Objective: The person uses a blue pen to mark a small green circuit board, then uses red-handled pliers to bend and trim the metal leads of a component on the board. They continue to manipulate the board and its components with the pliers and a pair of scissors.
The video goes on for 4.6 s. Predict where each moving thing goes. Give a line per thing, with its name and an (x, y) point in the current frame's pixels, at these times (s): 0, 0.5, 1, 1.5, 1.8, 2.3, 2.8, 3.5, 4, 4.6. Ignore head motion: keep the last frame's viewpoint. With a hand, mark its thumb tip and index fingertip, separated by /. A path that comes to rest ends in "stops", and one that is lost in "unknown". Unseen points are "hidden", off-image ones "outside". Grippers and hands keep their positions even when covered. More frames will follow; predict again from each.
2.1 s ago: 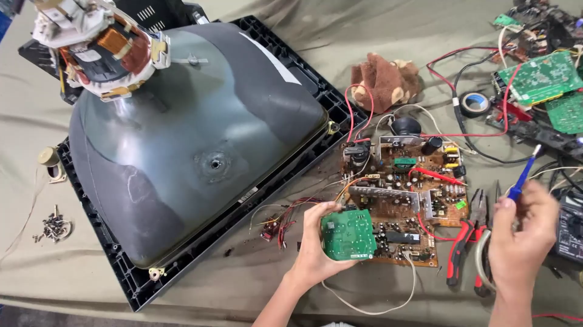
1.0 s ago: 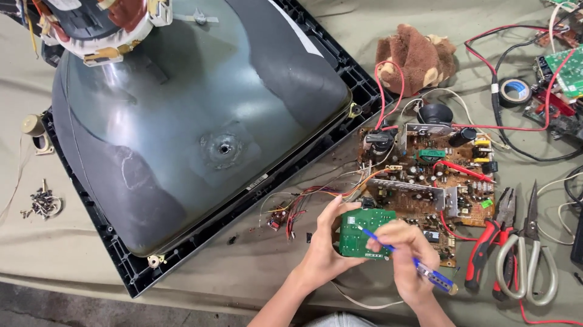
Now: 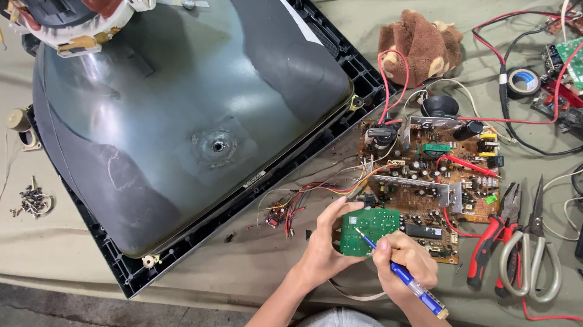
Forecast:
blue pen-shaped tester screwdriver: (404, 274) (402, 274) (409, 275) (406, 275) (406, 276) (396, 277) (394, 276) (395, 273) (380, 253) (399, 284)
left hand: (372, 253)/(343, 200) (372, 252)/(345, 200) (371, 256)/(355, 199) (373, 254)/(355, 204) (372, 253)/(352, 196) (371, 251)/(355, 203) (370, 253)/(356, 205) (370, 252)/(356, 206) (367, 258)/(356, 206) (373, 265)/(359, 212)
right hand: (379, 240)/(390, 262) (377, 237)/(389, 259) (388, 240)/(397, 262) (386, 240)/(395, 260) (386, 241)/(395, 261) (374, 243)/(383, 261) (369, 244)/(380, 257) (364, 240)/(375, 254) (349, 224)/(361, 241) (362, 257)/(377, 258)

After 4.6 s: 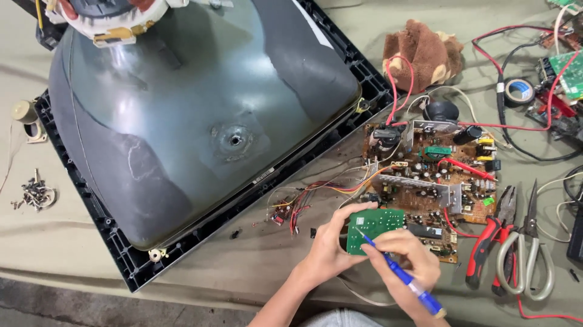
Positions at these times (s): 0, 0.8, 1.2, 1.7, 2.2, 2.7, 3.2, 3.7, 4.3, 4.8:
small green circuit board: (374, 231) (377, 227) (377, 224) (379, 224) (376, 226) (371, 229) (376, 236) (361, 233) (364, 231) (360, 227)
blue pen-shaped tester screwdriver: (401, 273) (385, 273) (386, 271) (389, 271) (533, 229) (516, 189) stops
left hand: (376, 255)/(365, 204) (375, 248)/(365, 203) (374, 245)/(365, 201) (379, 246)/(367, 201) (381, 247)/(364, 195) (381, 251)/(356, 205) (383, 258)/(361, 210) (376, 255)/(343, 209) (376, 255)/(350, 203) (375, 251)/(345, 201)
right hand: (365, 248)/(381, 248) (366, 241)/(376, 253) (365, 242)/(377, 251) (369, 243)/(382, 253) (534, 207)/(549, 206) (569, 207)/outside (516, 259)/(543, 244) (526, 256)/(538, 241) (536, 178)/(534, 166) outside

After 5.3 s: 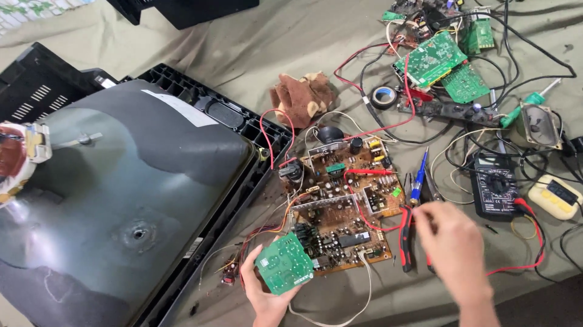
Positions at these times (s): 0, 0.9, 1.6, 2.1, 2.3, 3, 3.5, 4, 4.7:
small green circuit board: (284, 263) (287, 261) (275, 260) (252, 272) (267, 252) (251, 264) (248, 273) stops
red-handled pliers: (410, 221) (412, 218) (438, 224) (462, 228) (376, 274) (293, 319) (289, 313) (306, 308) (310, 310)
left hand: (307, 278)/(261, 247) (310, 279)/(266, 244) (293, 280)/(253, 243) (256, 308)/(249, 240) (270, 286)/(266, 240) (223, 261)/(261, 246) (217, 271)/(262, 246) (219, 275)/(265, 251) (219, 278)/(264, 255)
right hand: (420, 216)/(422, 213) (386, 249)/(392, 230) (445, 238)/(445, 235) (466, 305)/(468, 290) (378, 310)/(345, 274) outside outside/(276, 321) outside outside

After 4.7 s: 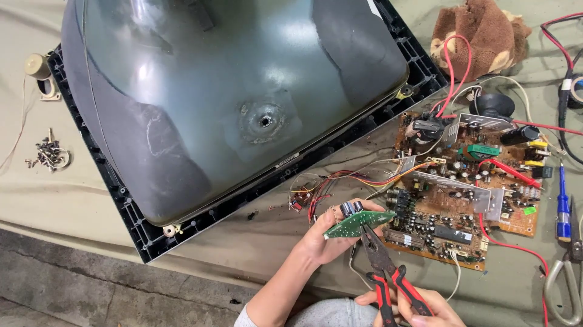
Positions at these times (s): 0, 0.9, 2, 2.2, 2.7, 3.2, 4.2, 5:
small green circuit board: (359, 223) (368, 230) (367, 227) (362, 222) (363, 226) (365, 228) (369, 231) (378, 230)
red-handled pliers: (388, 277) (404, 286) (397, 282) (401, 282) (395, 281) (399, 281) (402, 278) (408, 281)
left hand: (332, 216)/(379, 209) (356, 239)/(388, 223) (350, 225)/(388, 212) (344, 212)/(382, 204) (342, 221)/(382, 213) (346, 223)/(388, 217) (356, 229)/(391, 218) (376, 243)/(391, 219)
right hand: (413, 321)/(414, 322) outside outside outside outside (412, 316)/(398, 316) (411, 324)/(398, 298) (416, 323)/(415, 313)

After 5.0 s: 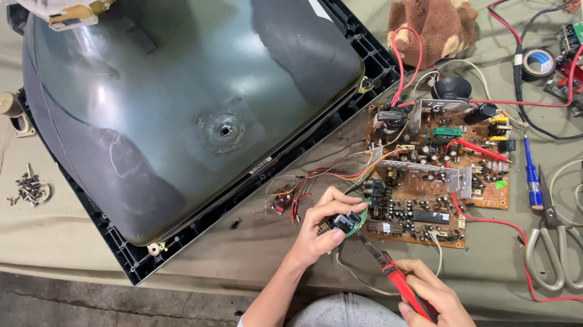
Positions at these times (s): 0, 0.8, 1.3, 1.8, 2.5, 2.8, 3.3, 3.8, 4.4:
small green circuit board: (346, 223) (345, 220) (332, 214) (336, 219) (336, 221) (337, 220) (343, 222) (350, 224) (353, 223)
left hand: (344, 236)/(358, 210) (340, 229)/(363, 206) (288, 191)/(355, 197) (310, 211)/(359, 204) (315, 220)/(360, 209) (318, 222)/(359, 209) (337, 229)/(361, 209) (351, 240)/(367, 213) (356, 243)/(368, 214)
right hand: (402, 310)/(401, 301) (401, 309)/(396, 298) (401, 308)/(384, 292) (398, 303)/(386, 284) (401, 304)/(390, 284) (402, 303)/(390, 284) (404, 304)/(397, 295) (410, 304)/(406, 299) (413, 305)/(408, 299)

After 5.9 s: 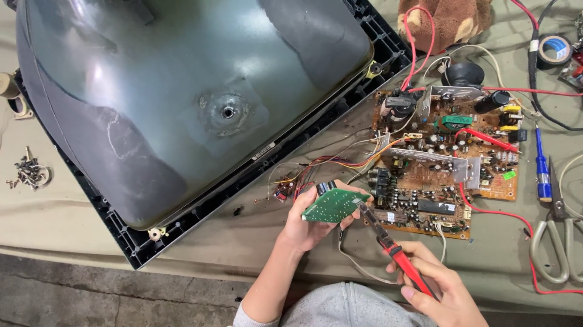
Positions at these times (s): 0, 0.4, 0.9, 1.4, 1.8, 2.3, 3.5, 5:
small green circuit board: (335, 205) (336, 209) (337, 210) (335, 206) (334, 203) (335, 207) (345, 213) (342, 215)
red-handled pliers: (394, 252) (396, 252) (395, 254) (385, 255) (380, 255) (379, 254) (393, 257) (389, 259)
left hand: (315, 185)/(360, 191) (317, 196)/(363, 195) (319, 203)/(364, 194) (314, 196)/(360, 190) (313, 190)/(352, 188) (315, 198)/(358, 190) (338, 227)/(364, 205) (333, 223)/(363, 206)
right hand: (406, 294)/(389, 274) (411, 297)/(388, 274) (405, 293)/(386, 276) (404, 297)/(378, 263) (402, 297)/(372, 267) (401, 295)/(375, 283) (422, 299)/(385, 278) (422, 306)/(410, 308)

